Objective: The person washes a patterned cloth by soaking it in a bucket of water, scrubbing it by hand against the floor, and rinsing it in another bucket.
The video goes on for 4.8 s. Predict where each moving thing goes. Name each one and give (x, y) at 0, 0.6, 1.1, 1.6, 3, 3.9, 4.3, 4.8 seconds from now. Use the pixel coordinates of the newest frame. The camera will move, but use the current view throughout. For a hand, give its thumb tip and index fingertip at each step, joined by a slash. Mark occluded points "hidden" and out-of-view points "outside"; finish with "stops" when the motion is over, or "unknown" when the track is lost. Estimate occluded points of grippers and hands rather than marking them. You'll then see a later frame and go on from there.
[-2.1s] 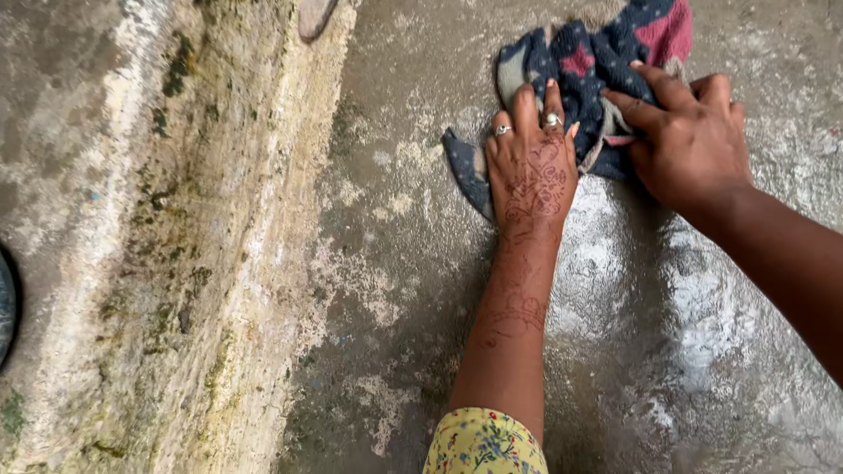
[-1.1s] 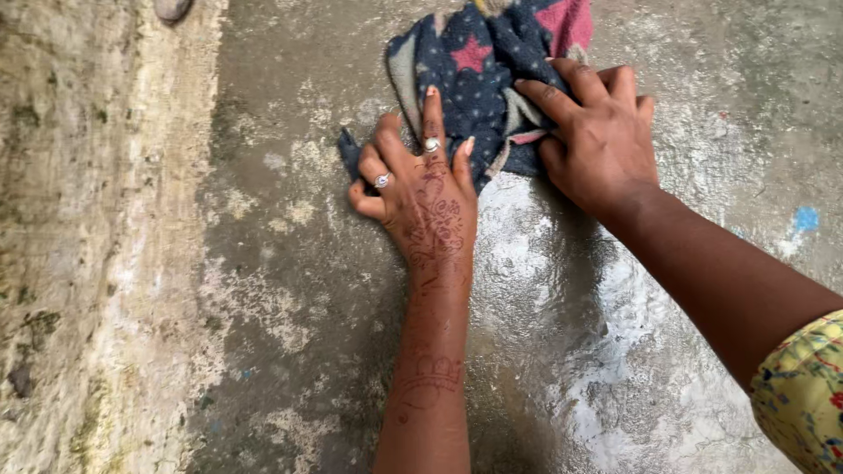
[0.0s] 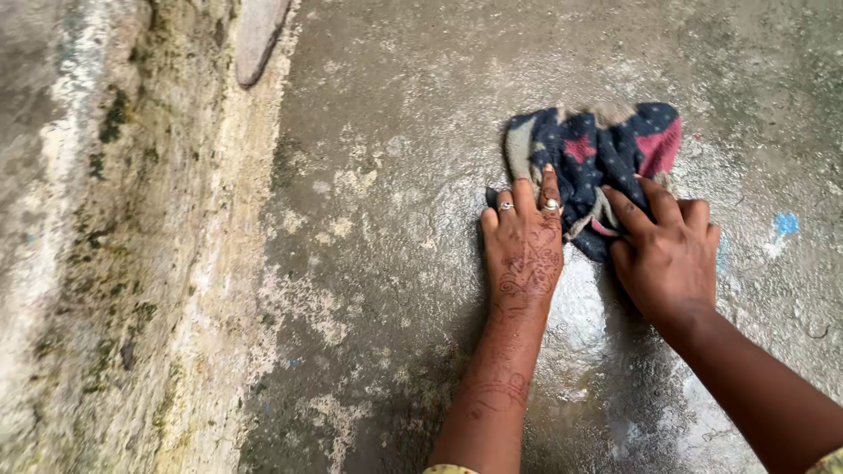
navy cloth with pink stars: (593, 169) (450, 223) (498, 216) (733, 197) (739, 200) (600, 230) (716, 227) (833, 255)
left hand: (545, 208)/(544, 162) (394, 274)/(373, 226) (470, 267)/(451, 217) (674, 232)/(679, 188) (682, 233)/(687, 191) (531, 274)/(520, 228) (662, 275)/(666, 228) (762, 286)/(779, 242)
right hand: (622, 245)/(608, 189) (468, 305)/(452, 244) (544, 283)/(524, 235) (766, 268)/(766, 227) (781, 273)/(771, 221) (618, 302)/(602, 242) (763, 308)/(750, 257) outside

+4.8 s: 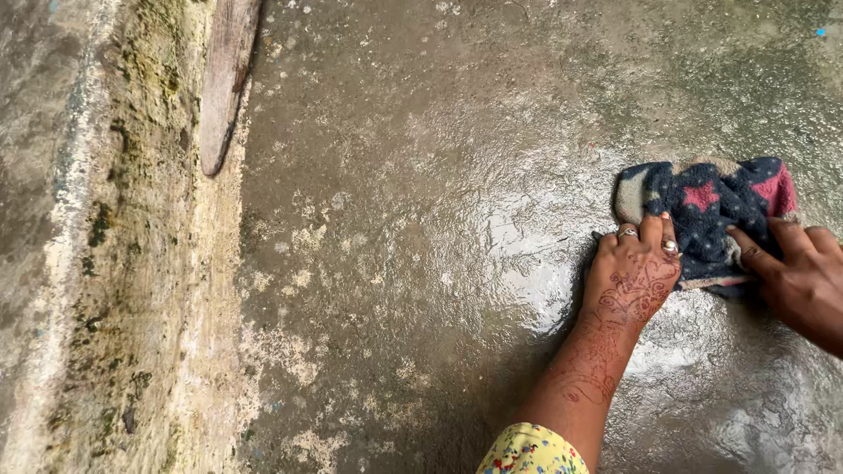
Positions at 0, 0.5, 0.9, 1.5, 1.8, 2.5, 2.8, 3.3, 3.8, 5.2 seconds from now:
navy cloth with pink stars: (707, 217) (676, 221) (662, 232) (675, 218) (708, 197) (757, 171) (749, 166) (742, 167) (563, 235) (730, 199)
left hand: (653, 256)/(657, 215) (643, 269)/(639, 221) (579, 289)/(608, 226) (629, 267)/(621, 221) (677, 246)/(655, 206) (735, 237)/(711, 194) (732, 233)/(710, 189) (699, 241)/(682, 195) (522, 310)/(495, 276) (707, 277)/(671, 236)
right hand: (751, 265)/(730, 226) (748, 281)/(705, 232) (730, 288)/(693, 239) (748, 268)/(705, 230) (795, 234)/(748, 198) outside/(804, 157) (831, 198)/(792, 152) (813, 209)/(785, 164) (622, 286)/(579, 250) (825, 237)/(781, 189)

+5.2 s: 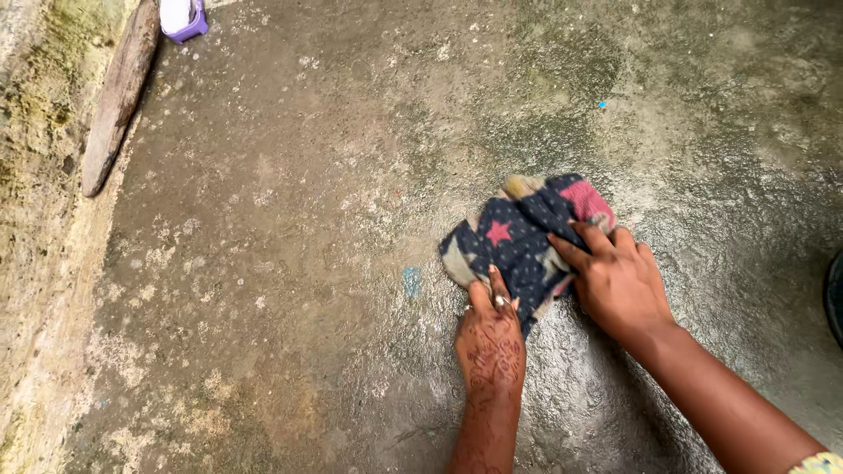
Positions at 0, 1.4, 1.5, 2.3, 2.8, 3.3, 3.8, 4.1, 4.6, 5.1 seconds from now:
navy cloth with pink stars: (524, 241) (556, 250) (570, 266) (595, 219) (588, 211) (587, 229) (513, 247) (452, 254) (353, 280) (293, 349)
left hand: (513, 306)/(487, 269) (537, 317)/(513, 276) (552, 333)/(527, 290) (561, 283)/(554, 237) (539, 271)/(538, 228) (520, 278)/(526, 250) (434, 299)/(450, 270) (387, 307)/(400, 272) (289, 345)/(304, 300) (258, 422)/(251, 364)
right hand: (584, 277)/(555, 235) (617, 300)/(590, 252) (629, 322)/(605, 270) (644, 251)/(622, 212) (640, 240)/(613, 200) (630, 273)/(603, 232) (546, 285)/(521, 256) (492, 286)/(458, 255) (390, 313)/(356, 280) (345, 400)/(299, 365)

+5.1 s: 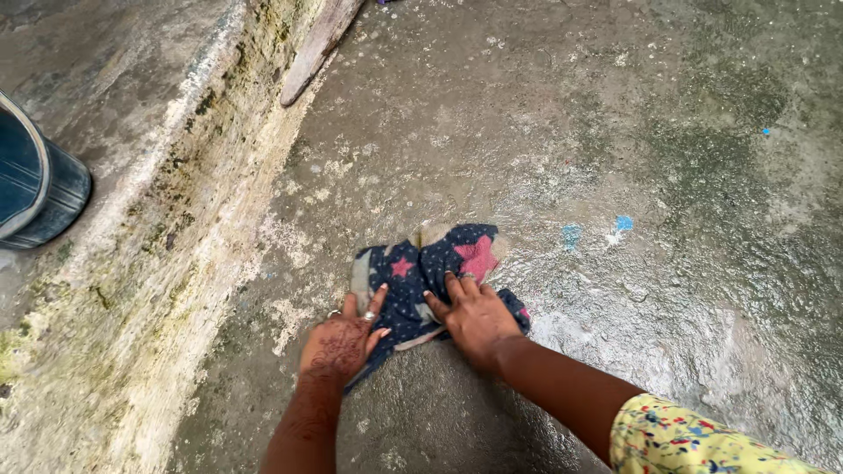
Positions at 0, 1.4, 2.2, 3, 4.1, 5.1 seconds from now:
navy cloth with pink stars: (424, 279) (433, 300) (542, 260) (407, 308) (414, 290) (356, 278)
left hand: (381, 335)/(381, 287) (357, 340)/(377, 303) (499, 280)/(525, 240) (354, 331)/(368, 291) (371, 321)/(380, 300) (324, 308)/(328, 275)
right hand: (467, 328)/(429, 293) (466, 337)/(435, 309) (593, 298)/(558, 267) (431, 364)/(407, 332) (454, 328)/(420, 303) (408, 294)/(375, 276)

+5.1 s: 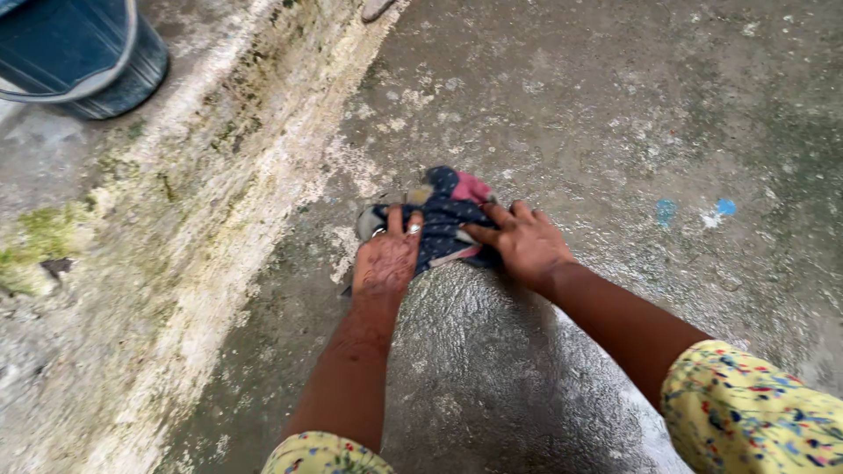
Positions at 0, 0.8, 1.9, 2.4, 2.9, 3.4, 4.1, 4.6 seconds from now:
navy cloth with pink stars: (441, 221) (446, 162) (315, 211) (335, 243) (453, 226) (517, 234) (373, 263) (449, 247)
left hand: (399, 245)/(409, 212) (414, 198)/(415, 155) (270, 254)/(270, 220) (304, 267)/(306, 239) (412, 239)/(429, 215) (466, 257)/(481, 223) (297, 295)/(325, 258) (396, 266)/(410, 237)
right hand: (497, 251)/(464, 225) (479, 188)/(457, 168) (360, 249)/(323, 229) (397, 279)/(359, 263) (510, 270)/(478, 247) (574, 268)/(539, 247) (422, 308)/(384, 290) (512, 288)/(475, 265)

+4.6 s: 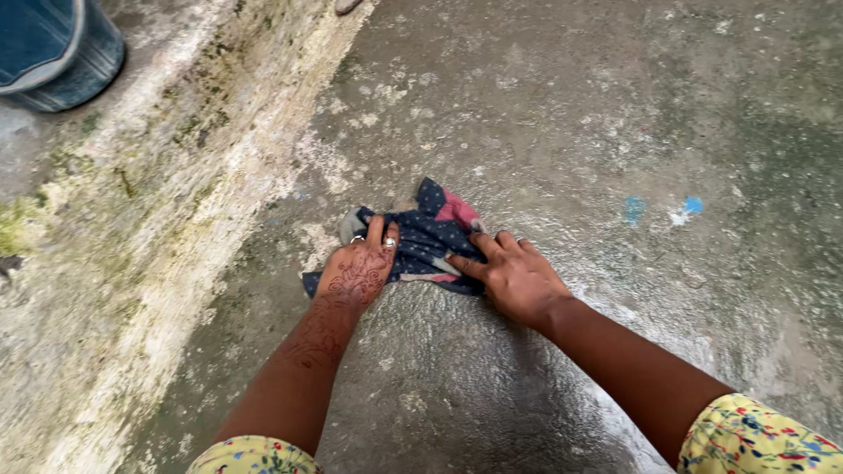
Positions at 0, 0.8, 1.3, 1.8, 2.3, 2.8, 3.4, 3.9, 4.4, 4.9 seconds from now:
navy cloth with pink stars: (424, 237) (514, 225) (501, 179) (466, 226) (437, 208) (413, 171) (395, 235) (380, 191) (361, 135) (350, 171)
left hand: (371, 258)/(385, 228) (466, 249)/(482, 209) (453, 205)/(468, 171) (403, 254)/(427, 213) (375, 244)/(389, 208) (367, 199)/(372, 172) (333, 276)/(348, 234) (321, 223)/(336, 187) (319, 158)/(319, 129) (303, 211)/(305, 174)
right hand: (487, 279)/(450, 255) (574, 254)/(537, 225) (550, 214)/(524, 184) (522, 269)/(484, 237) (487, 243)/(450, 221) (458, 208)/(425, 186) (453, 279)/(407, 252) (422, 224)/(389, 204) (395, 161)/(368, 145) (389, 204)/(359, 180)

